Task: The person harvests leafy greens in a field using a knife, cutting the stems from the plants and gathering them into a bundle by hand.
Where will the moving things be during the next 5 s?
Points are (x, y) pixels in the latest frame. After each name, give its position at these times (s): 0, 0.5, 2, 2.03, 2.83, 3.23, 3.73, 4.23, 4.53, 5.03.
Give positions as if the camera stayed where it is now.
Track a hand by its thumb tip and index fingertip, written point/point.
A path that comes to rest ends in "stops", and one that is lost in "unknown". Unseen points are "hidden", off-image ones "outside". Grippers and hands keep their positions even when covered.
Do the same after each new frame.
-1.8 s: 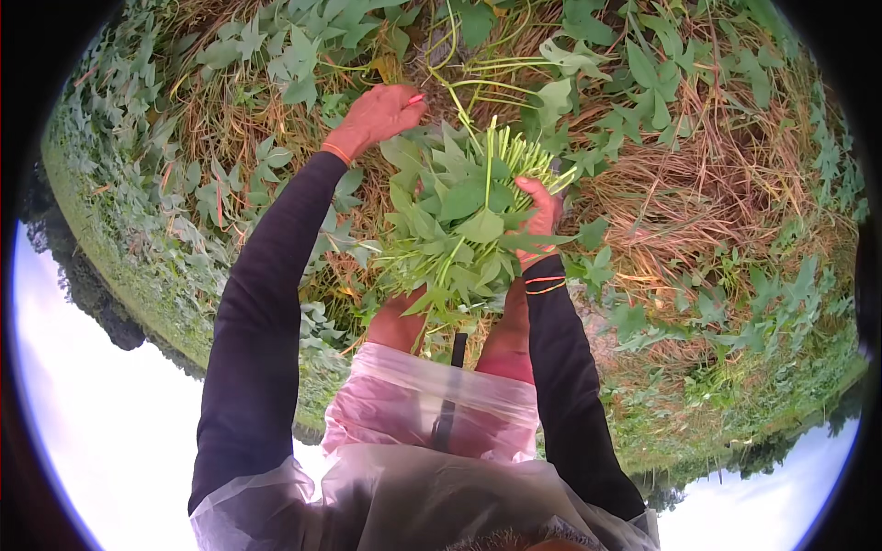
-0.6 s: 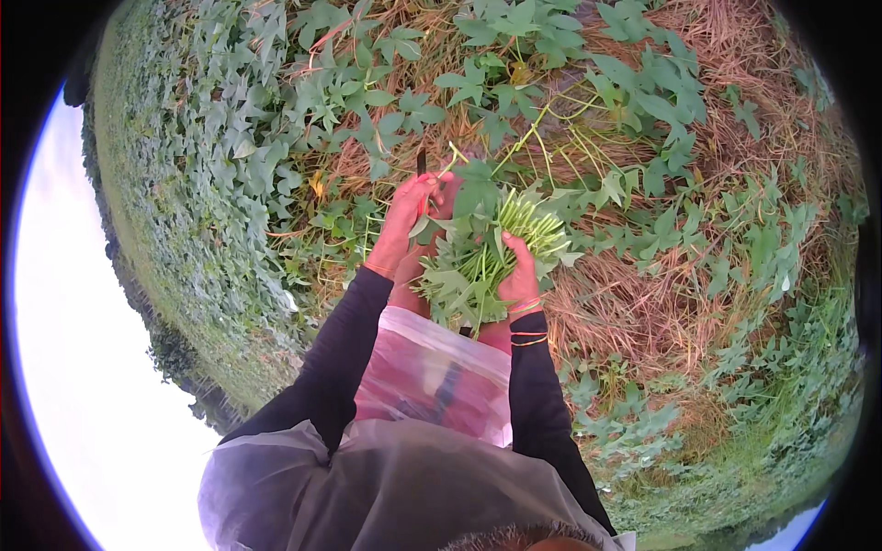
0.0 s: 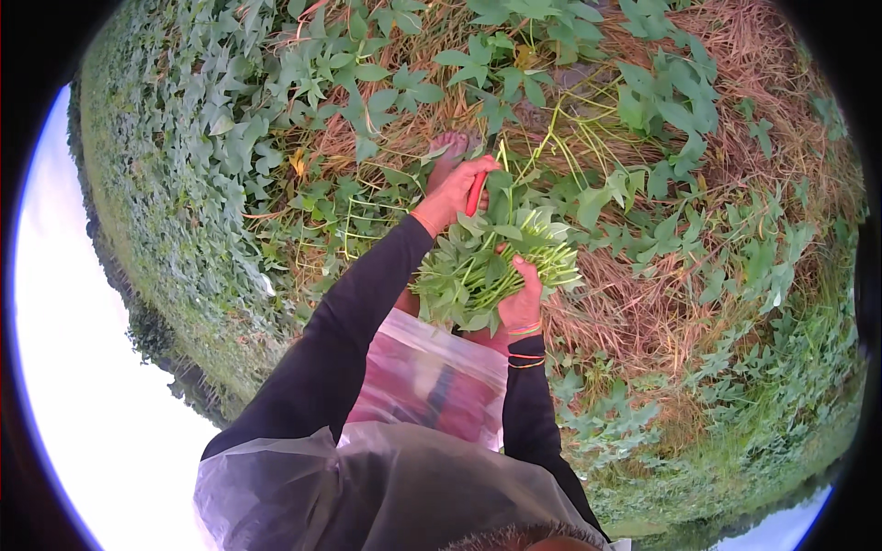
red-handled knife: (480, 179) (296, 202) (379, 186) (384, 194) (397, 201) (398, 200) (395, 197) (403, 196) (403, 195) (332, 90)
large bundle of leafy greens: (502, 262) (564, 231) (448, 212) (449, 211) (445, 196) (443, 198) (449, 196) (447, 197) (442, 184) (491, 219)
left hand: (489, 173)/(495, 172) (313, 209)/(306, 217) (399, 185)/(394, 165) (399, 195)/(395, 175) (409, 209)/(391, 205) (416, 207)/(379, 217) (408, 204)/(383, 206) (404, 199)/(392, 192) (413, 200)/(397, 202) (334, 58)/(345, 70)
right hand: (518, 261)/(504, 252) (557, 241)/(540, 230) (464, 174)/(444, 177) (470, 172)/(449, 176) (462, 161)/(437, 161) (473, 170)/(442, 165) (485, 162)/(455, 158) (490, 163)/(461, 156) (482, 155)/(452, 151) (462, 252)/(467, 247)

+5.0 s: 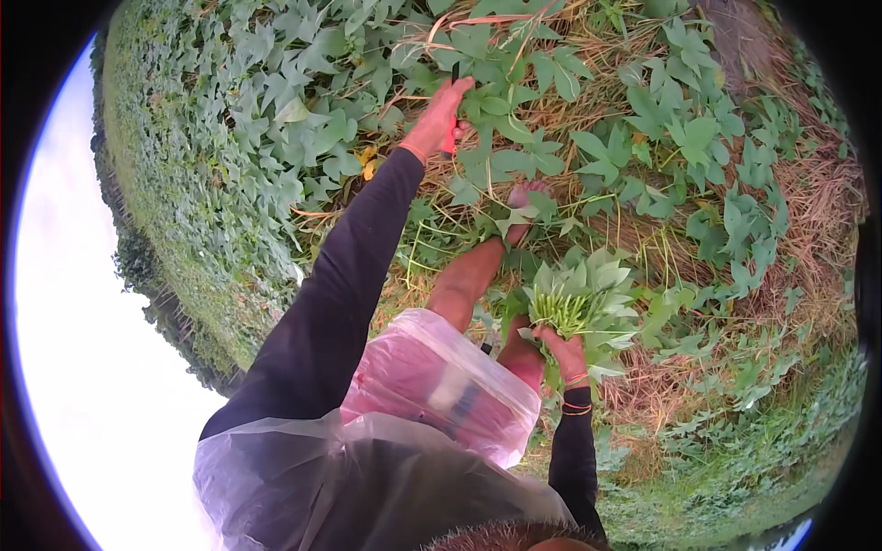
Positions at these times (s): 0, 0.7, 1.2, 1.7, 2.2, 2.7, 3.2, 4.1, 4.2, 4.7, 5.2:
red-handled knife: (452, 117) (517, 271) (433, 290) (441, 188) (470, 145) (414, 182) (551, 274) (574, 311) (580, 302) (541, 256) (531, 193)
large bundle of leafy greens: (572, 306) (506, 198) (448, 184) (504, 197) (513, 207) (577, 254) (589, 280) (566, 334) (566, 336) (539, 297) (556, 258)
left hand: (467, 82)/(470, 97) (515, 280)/(536, 246) (446, 300)/(451, 285) (430, 205)/(440, 184) (485, 149)/(475, 151) (428, 168)/(431, 170) (566, 276)/(548, 276) (581, 314)/(567, 316) (577, 310)/(564, 305) (552, 265)/(537, 269) (542, 202)/(528, 213)
right hand: (541, 330)/(542, 321) (541, 164)/(527, 168) (495, 142)/(469, 137) (530, 158)/(511, 154) (532, 183)/(513, 172) (605, 224)/(596, 216) (571, 275)/(568, 263) (583, 326)/(569, 313) (583, 326)/(566, 309) (561, 305)/(524, 266) (569, 246)/(532, 224)

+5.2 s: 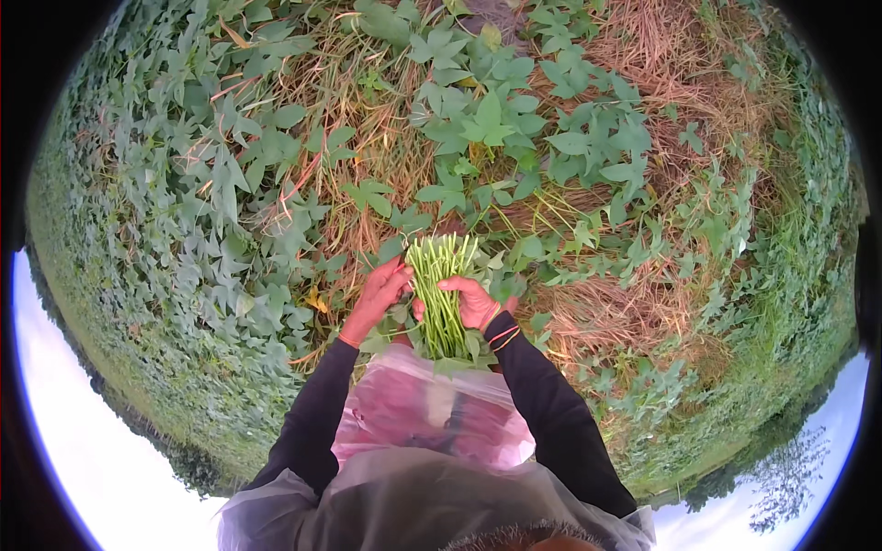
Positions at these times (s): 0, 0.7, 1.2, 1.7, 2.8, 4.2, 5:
red-handled knife: (400, 267) (404, 142) (481, 13) (552, 15) (542, 226) (554, 124) (592, 51)
large bundle of leafy greens: (441, 296) (543, 183) (560, 170) (568, 170) (563, 199) (594, 187) (617, 128)
left hand: (408, 268)/(409, 279) (417, 117)/(418, 131) (497, 1)/(496, 12) (576, 8)/(570, 16) (537, 228)/(531, 216) (562, 130)/(545, 141) (608, 62)/(597, 63)
right hand: (441, 284)/(412, 286) (481, 236)/(489, 207) (513, 191)/(501, 181) (534, 187)/(523, 168) (572, 160)/(560, 163) (594, 181)/(569, 173) (633, 98)/(604, 102)

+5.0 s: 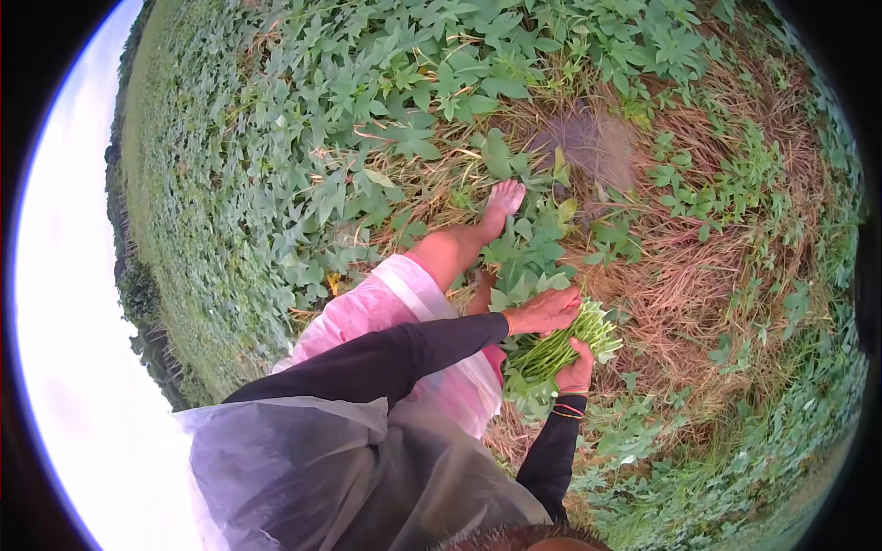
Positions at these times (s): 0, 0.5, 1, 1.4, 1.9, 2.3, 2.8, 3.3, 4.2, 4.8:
red-handled knife: (573, 299) (555, 214) (496, 104) (450, 62) (366, 127) (368, 160) (385, 111) (402, 71) (584, 113) (669, 183)
large bundle of leafy greens: (551, 347) (560, 297) (545, 255) (552, 184) (433, 69) (444, 89) (462, 91) (488, 111) (655, 175) (774, 335)
left hand: (575, 312)/(569, 308) (552, 222)/(550, 217) (498, 106)/(490, 110) (460, 62)/(466, 77) (368, 117)/(392, 131) (362, 142)/(377, 143) (365, 123)/(373, 132) (410, 70)/(403, 79) (598, 103)/(595, 114) (672, 188)/(667, 194)
right hand: (575, 338)/(562, 326) (570, 290)/(551, 283) (539, 253)/(523, 258) (562, 182)/(541, 186) (470, 44)/(445, 44) (480, 56)/(449, 62) (484, 70)/(452, 78) (497, 107)/(478, 115) (675, 189)/(653, 160) (766, 286)/(764, 296)

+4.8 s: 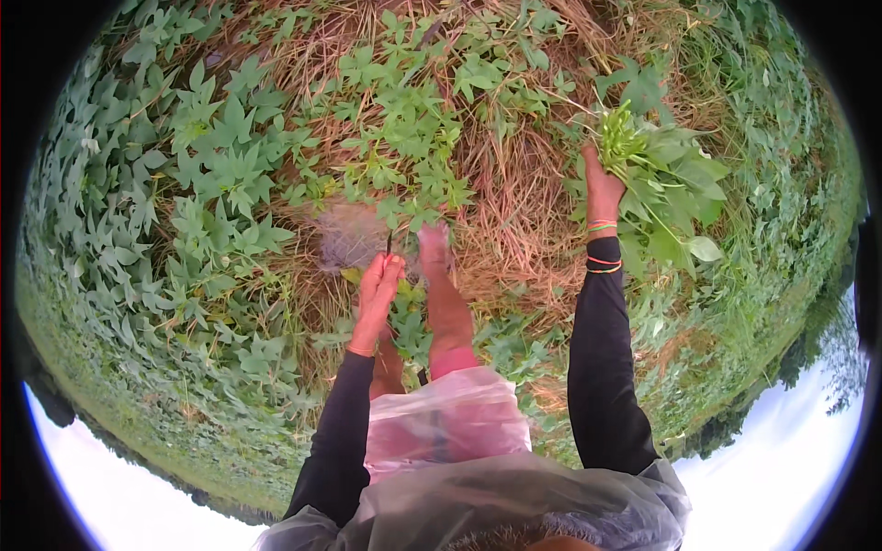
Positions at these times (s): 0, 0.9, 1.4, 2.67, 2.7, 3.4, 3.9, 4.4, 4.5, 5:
red-handled knife: (387, 258) (522, 132) (525, 131) (225, 290) (225, 302) (217, 240) (234, 237) (220, 269) (210, 283) (213, 297)
large bundle of leafy greens: (650, 172) (558, 143) (524, 151) stops
small bunch of leafy greens: hidden hidden hidden (213, 255) (213, 268) (323, 232) (392, 266) (354, 290) (313, 281) (235, 251)
left hand: (393, 260)/(398, 265) (528, 149)/(522, 141) (529, 143)/(523, 137) (228, 292)/(225, 295) (230, 304)/(225, 307) (218, 254)/(221, 235) (240, 240)/(235, 233) (223, 273)/(221, 275) (213, 286)/(212, 290) (211, 299)/(212, 299)
right hand: (582, 145)/(598, 137) (523, 161)/(526, 144) (544, 163)/(541, 149) (305, 227)/(303, 228) (283, 221)/(281, 224) (284, 176)/(284, 188) (391, 246)/(400, 254) (340, 256)/(347, 268) (296, 247)/(299, 258) (208, 213)/(203, 224)

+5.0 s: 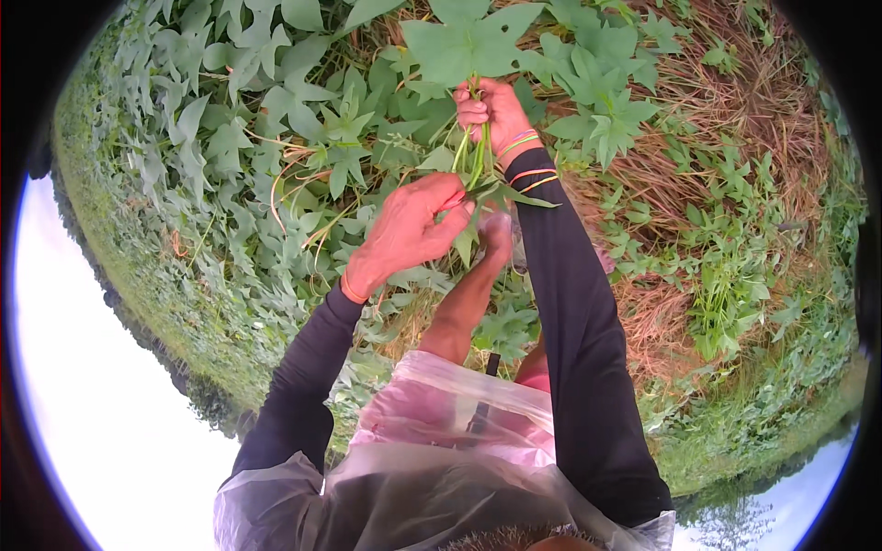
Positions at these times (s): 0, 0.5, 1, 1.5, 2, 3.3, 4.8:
red-handled knife: (459, 198) (465, 78) (447, 113) (494, 216) (380, 196) (464, 173) (580, 209)
small bunch of leafy greens: (475, 149) (532, 170) (550, 230) (547, 260) (557, 317) (539, 303) (587, 167)
left hand: (457, 200)/(448, 196) (472, 83)/(462, 86) (446, 117)/(460, 126) (485, 226)/(481, 216) (381, 207)/(373, 205) (465, 179)/(453, 178) (590, 211)/(567, 209)
right hand: (475, 77)/(458, 82) (516, 81)/(517, 91) (542, 173)/(531, 182) (538, 274)/(546, 270) (538, 358)/(555, 352) (557, 225)/(546, 243) (621, 129)/(608, 131)

